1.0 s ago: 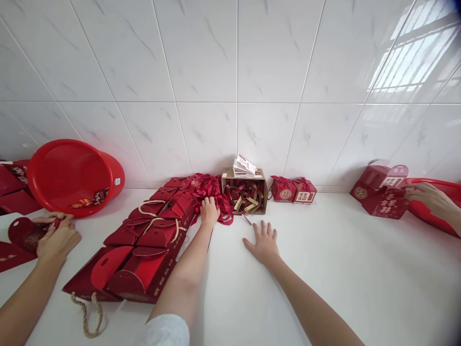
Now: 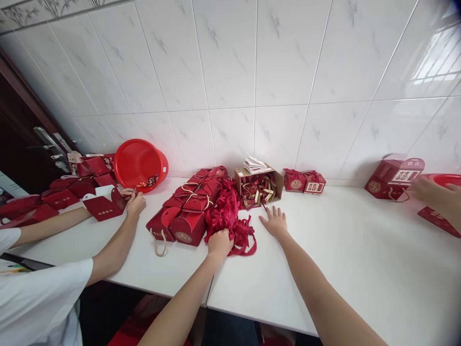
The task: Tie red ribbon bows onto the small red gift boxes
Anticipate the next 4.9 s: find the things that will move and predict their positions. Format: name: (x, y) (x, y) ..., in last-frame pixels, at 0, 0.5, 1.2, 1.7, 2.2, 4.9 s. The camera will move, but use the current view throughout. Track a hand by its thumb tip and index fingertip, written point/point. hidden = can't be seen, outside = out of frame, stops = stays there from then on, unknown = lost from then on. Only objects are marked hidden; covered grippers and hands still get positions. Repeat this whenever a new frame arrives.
bunch of red ribbons: (229, 221) (226, 234) (225, 235) (226, 234) (226, 234) (266, 216)
left hand: (232, 238)/(227, 236) (224, 255)/(223, 257) (223, 257)/(224, 256) stops
right hand: (260, 216)/(268, 208) (251, 215)/(253, 205) (241, 207)/(251, 201) (241, 205)/(250, 197) (243, 205)/(253, 198) (289, 223)/(285, 218)

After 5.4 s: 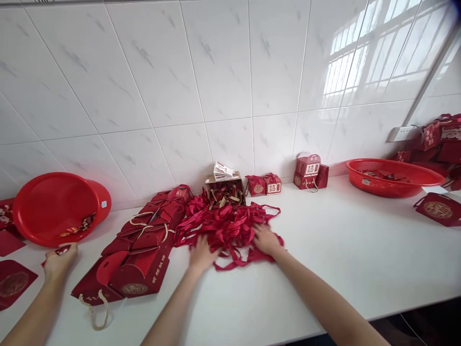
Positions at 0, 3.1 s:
bunch of red ribbons: (227, 229) (243, 228)
left hand: (223, 249)/(217, 236) (269, 249)/(269, 250)
right hand: (254, 234)/(252, 226) (291, 211)/(285, 211)

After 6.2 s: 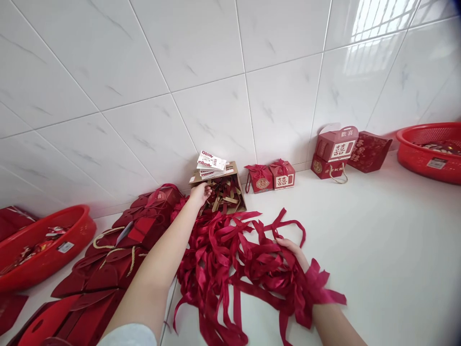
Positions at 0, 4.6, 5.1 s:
bunch of red ribbons: (241, 264) outside outside

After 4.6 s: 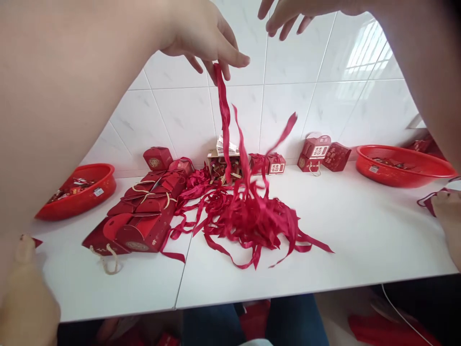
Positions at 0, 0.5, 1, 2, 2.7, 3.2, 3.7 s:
bunch of red ribbons: (249, 213) (248, 222) (246, 213) (241, 181) (260, 177) (259, 181) (257, 186)
left hand: (249, 67)/(232, 69) (228, 107)/(226, 102) unknown

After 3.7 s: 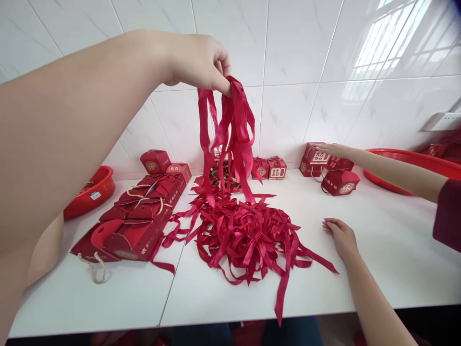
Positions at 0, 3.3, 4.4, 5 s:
bunch of red ribbons: (239, 207) (270, 219) hidden (269, 218)
small dark wrapped stick: hidden (226, 200) (226, 168) hidden
left hand: (227, 88)/(215, 86) (226, 209)/(229, 206) (227, 167)/(226, 166) (201, 227)/(206, 222)
right hand: (325, 222)/(325, 220) (273, 214)/(270, 206) unknown

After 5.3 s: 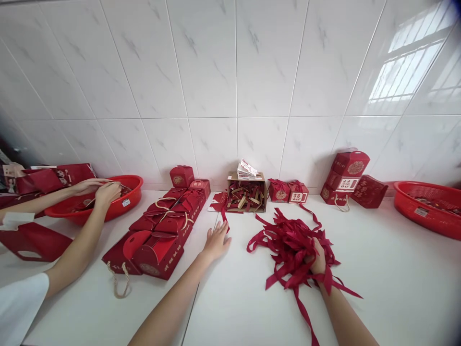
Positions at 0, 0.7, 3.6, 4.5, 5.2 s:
bunch of red ribbons: (294, 247) (296, 254) (263, 244) hidden (272, 265)
single red ribbon: (224, 215) (241, 267) hidden hidden hidden
left hand: (228, 238)/(230, 224) outside/(269, 336) (256, 243)/(254, 238) (279, 266)/(263, 234) unknown
right hand: (305, 244)/(301, 243) (305, 251)/(299, 249) (282, 254)/(278, 243) unknown

